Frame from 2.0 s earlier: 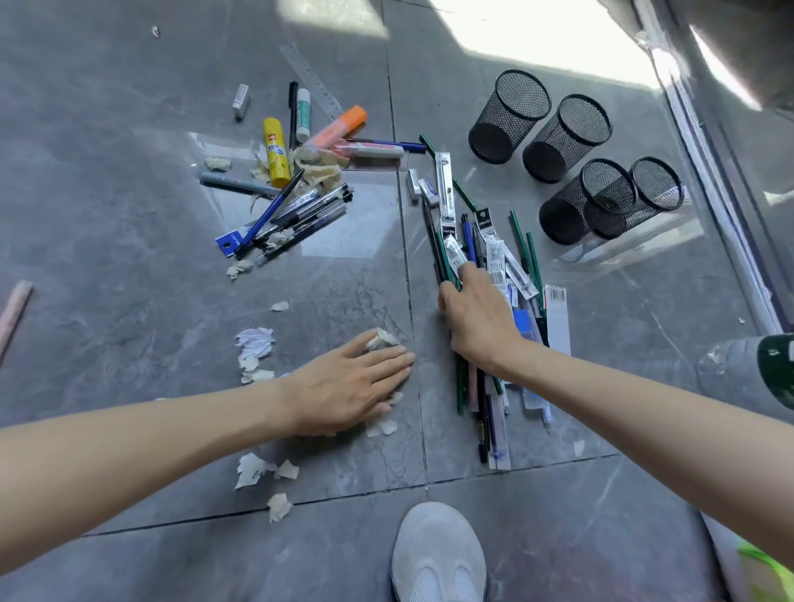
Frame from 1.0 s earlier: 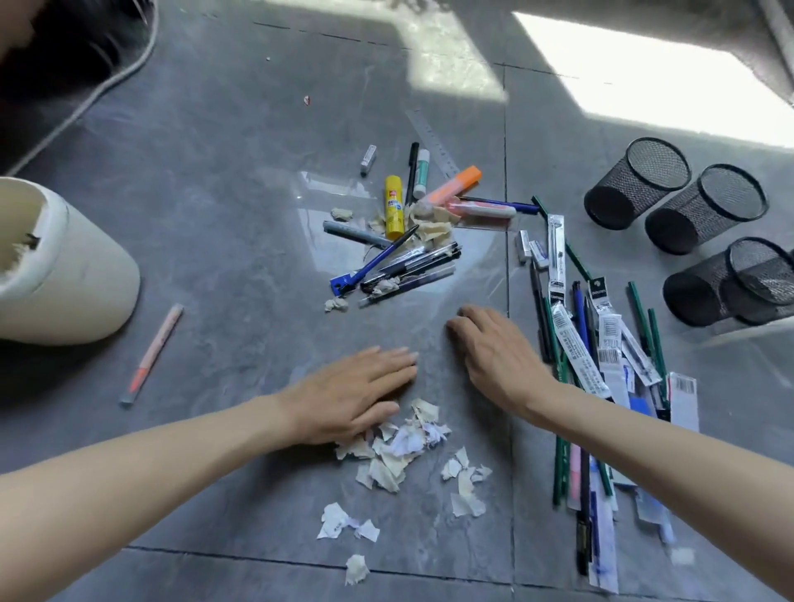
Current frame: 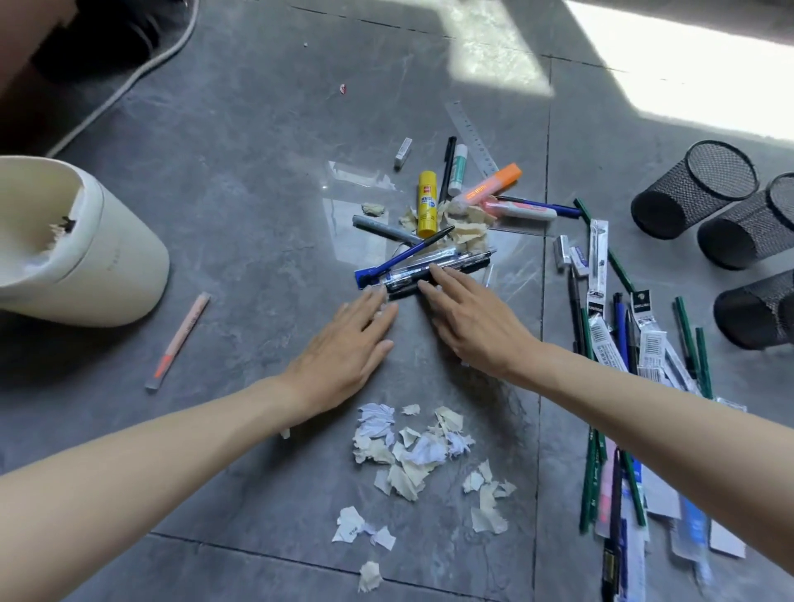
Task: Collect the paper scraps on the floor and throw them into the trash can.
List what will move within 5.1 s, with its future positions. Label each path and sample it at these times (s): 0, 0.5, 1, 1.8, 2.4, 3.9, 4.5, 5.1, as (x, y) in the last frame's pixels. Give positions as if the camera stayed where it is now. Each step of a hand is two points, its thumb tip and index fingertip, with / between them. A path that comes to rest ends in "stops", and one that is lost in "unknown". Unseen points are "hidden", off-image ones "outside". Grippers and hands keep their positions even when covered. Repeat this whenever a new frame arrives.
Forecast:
white and lavender paper scraps: (409, 449) (409, 449) (417, 449) (403, 446) (422, 465) (442, 449) (464, 437) (470, 376)
clear pen with blue ink: (488, 276) (488, 276) (526, 364) (550, 351) stops
left hand: (391, 340)/(390, 302) (393, 369)/(399, 325) (462, 367)/(473, 323) (325, 394)/(324, 348) outside/(402, 487) (431, 418)/(417, 378) (452, 408)/(454, 384) (471, 345)/(489, 346)
right hand: (438, 318)/(426, 281) (450, 325)/(430, 292) (541, 356)/(538, 293) (466, 406)/(466, 375) (486, 545)/(470, 430) (448, 449)/(450, 403) (476, 415)/(464, 389) (476, 336)/(446, 357)

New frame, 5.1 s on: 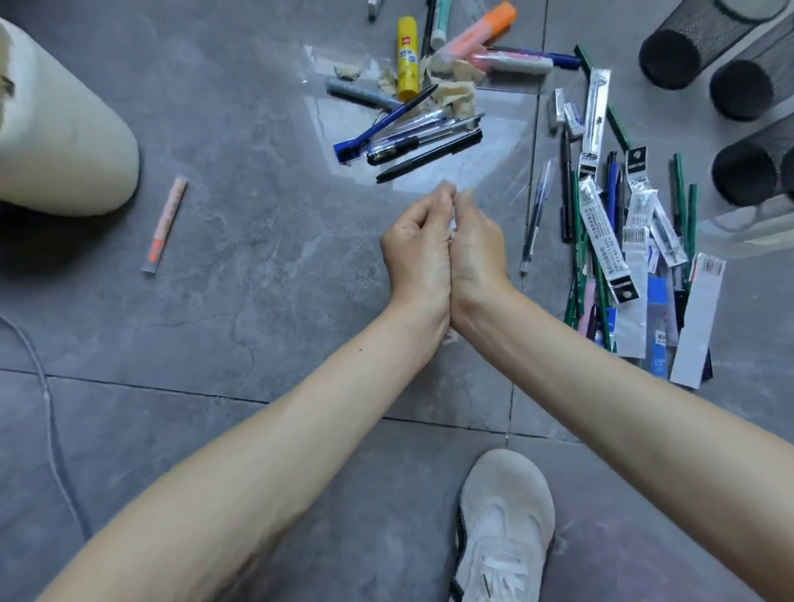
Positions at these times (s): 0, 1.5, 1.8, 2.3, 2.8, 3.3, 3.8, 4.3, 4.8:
white and lavender paper scraps: (452, 236) outside outside stops
small white paper scrap: hidden (431, 312) (431, 312) (431, 312) (424, 318) (418, 324) (411, 330) (312, 237) hidden
small white paper scrap: hidden (449, 336) (449, 336) (449, 336) (449, 336) (461, 336) (409, 330) (312, 237) hidden
left hand: (450, 200)/(465, 194) outside outside (271, 184)/(274, 157) (447, 376)/(442, 310) (454, 327)/(466, 304) (406, 322)/(409, 306) (307, 235)/(305, 237) outside
right hand: (456, 193)/(425, 214) outside outside (271, 76)/(247, 13) (485, 303)/(474, 273) (478, 296)/(466, 270) (425, 368)/(428, 337) (416, 345)/(429, 333) (213, 167)/(204, 159)

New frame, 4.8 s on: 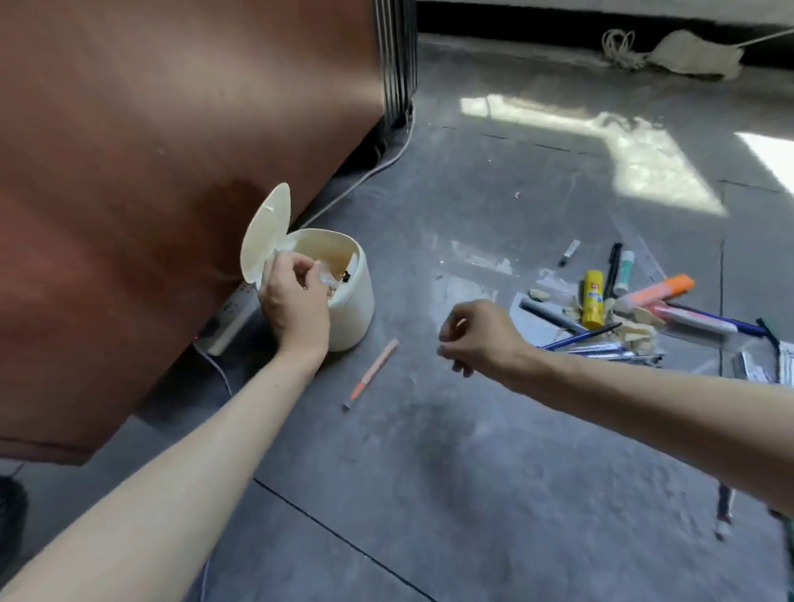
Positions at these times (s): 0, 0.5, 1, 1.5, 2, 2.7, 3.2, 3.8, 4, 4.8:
gray-blue pen: (552, 315) (552, 315) (552, 315) (552, 315) (555, 340) (563, 346) (546, 366) (535, 356) (535, 356) hidden
blue ballpoint pen: (583, 335) (583, 335) (583, 335) (583, 335) (569, 359) (571, 370) (567, 403) (600, 420) (614, 433) (700, 492)
black ballpoint pen: (604, 383) (604, 383) (604, 383) (604, 383) (583, 391) (581, 407) (581, 424) (587, 447) (591, 449) (671, 534)
clear gel pen with black grip: (608, 369) (608, 369) (608, 369) (608, 369) (577, 374) (576, 395) (580, 414) (596, 435) (600, 441) (676, 504)
blue and clear refill packet: (571, 355) (571, 355) (571, 355) (571, 355) (571, 355) (571, 355) (571, 355) (593, 413) (617, 395) (673, 443)
left hand: (312, 271)/(312, 271) (286, 280)/(295, 261) (478, 293)/(493, 270) (502, 354)/(520, 339) (518, 343)/(513, 345) (527, 357)/(532, 359) (517, 363)/(511, 355) (569, 416)/(560, 406) (568, 401)/(575, 401) (571, 375)/(561, 355)
right hand: (447, 352)/(450, 349) (326, 258)/(317, 266) (528, 280)/(519, 254) (630, 378)/(607, 356) (620, 388)/(586, 349) (615, 424)/(588, 364) (627, 421)/(588, 386) (646, 434)/(636, 426) (664, 445)/(650, 441) (719, 438)/(694, 429)

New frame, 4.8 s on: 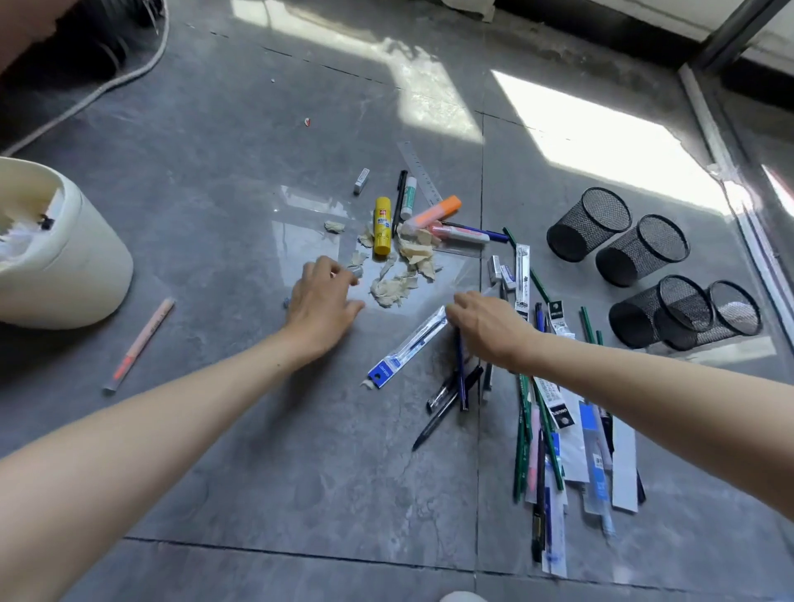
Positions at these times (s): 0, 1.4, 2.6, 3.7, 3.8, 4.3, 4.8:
cream paper scraps: (404, 267) (392, 303) (398, 336) (400, 326) (395, 319) (389, 323) (388, 315)
gray-blue pen: (331, 281) (331, 281) (331, 281) (331, 281) (331, 281) (331, 281) (360, 276)
blue ballpoint pen: (462, 370) (456, 393) stops
yellow glue stick: (382, 226) (382, 226) (382, 226) (382, 226) (342, 200) (385, 214) (385, 214)
pink and white glue tube: (459, 233) (460, 267) (503, 274) (497, 291) stops
left hand: (362, 298)/(353, 281) (415, 238)/(421, 234) (425, 295)/(448, 295) (374, 297)/(396, 290) (360, 279)/(376, 261) (341, 244)/(345, 221) (350, 271)/(358, 262)
right hand: (474, 324)/(459, 322) (455, 267)/(467, 260) (495, 313)/(482, 309) (452, 270)/(439, 253) (434, 263)/(425, 252) (388, 263)/(388, 258) (386, 273)/(379, 244)

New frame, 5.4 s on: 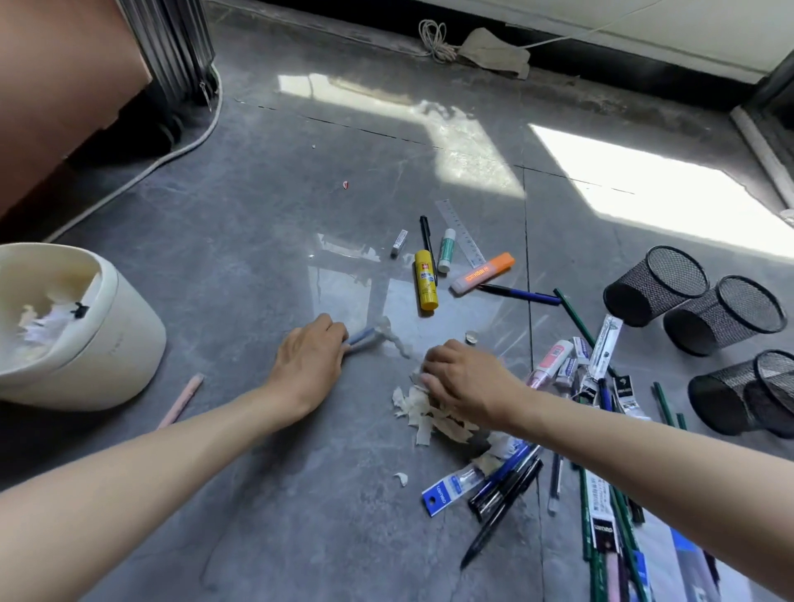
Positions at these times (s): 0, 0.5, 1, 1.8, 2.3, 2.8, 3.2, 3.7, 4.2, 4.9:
cream paper scraps: (431, 415) (431, 411) (431, 415) (438, 430) (418, 423) (357, 412) (353, 432) (319, 421) (350, 430) (381, 458)
gray-blue pen: (360, 338) (384, 315) (308, 251) stops
blue and clear refill packet: (469, 478) (469, 478) (469, 478) (469, 478) (469, 478) (469, 478) (469, 478) (469, 470) (502, 527) (513, 512)
left hand: (345, 342)/(337, 344) (363, 321)/(358, 322) (421, 357)/(431, 332) (419, 418)/(430, 416) (401, 419)/(414, 414) (449, 433)/(476, 414) (385, 415)/(388, 413) (391, 459)/(399, 434) (371, 456)/(377, 435) (342, 460)/(340, 411)
right hand: (417, 371)/(431, 380) (433, 358)/(435, 338) (466, 411)/(460, 353) (514, 465)/(506, 421) (494, 426)/(489, 423) (487, 469)/(484, 471) (448, 509)/(430, 516) (452, 489)/(439, 451) (517, 518)/(504, 499) (406, 445)/(421, 423)

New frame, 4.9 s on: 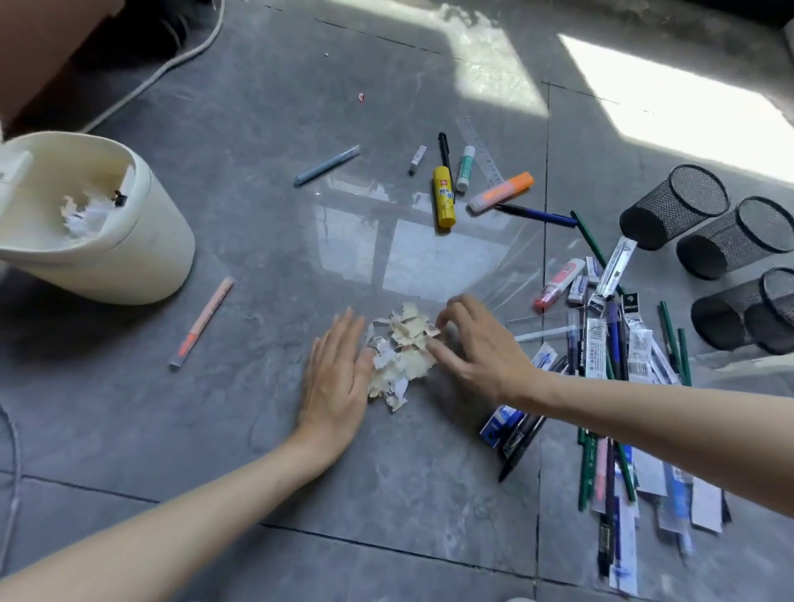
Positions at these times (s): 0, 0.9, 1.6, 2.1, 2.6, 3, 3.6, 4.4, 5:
cream paper scraps: (401, 354) (407, 399) (413, 393) (416, 363) (256, 196) (66, 138) (81, 173) (96, 210) (68, 215)
left hand: (368, 348)/(363, 312) (405, 345)/(412, 324) (403, 362)/(407, 343) (415, 321)/(418, 323) (263, 143)/(263, 153) (48, 86)/(39, 96) (26, 87)/(56, 117) (45, 208)/(96, 191) (333, 385)/(355, 369)
right hand: (425, 341)/(438, 326) (432, 357)/(444, 324) (420, 364)/(414, 350) (417, 319)/(416, 319) (269, 180)/(246, 169) (64, 111)/(52, 99) (10, 47)/outside (125, 88)/(95, 105) (407, 375)/(405, 363)

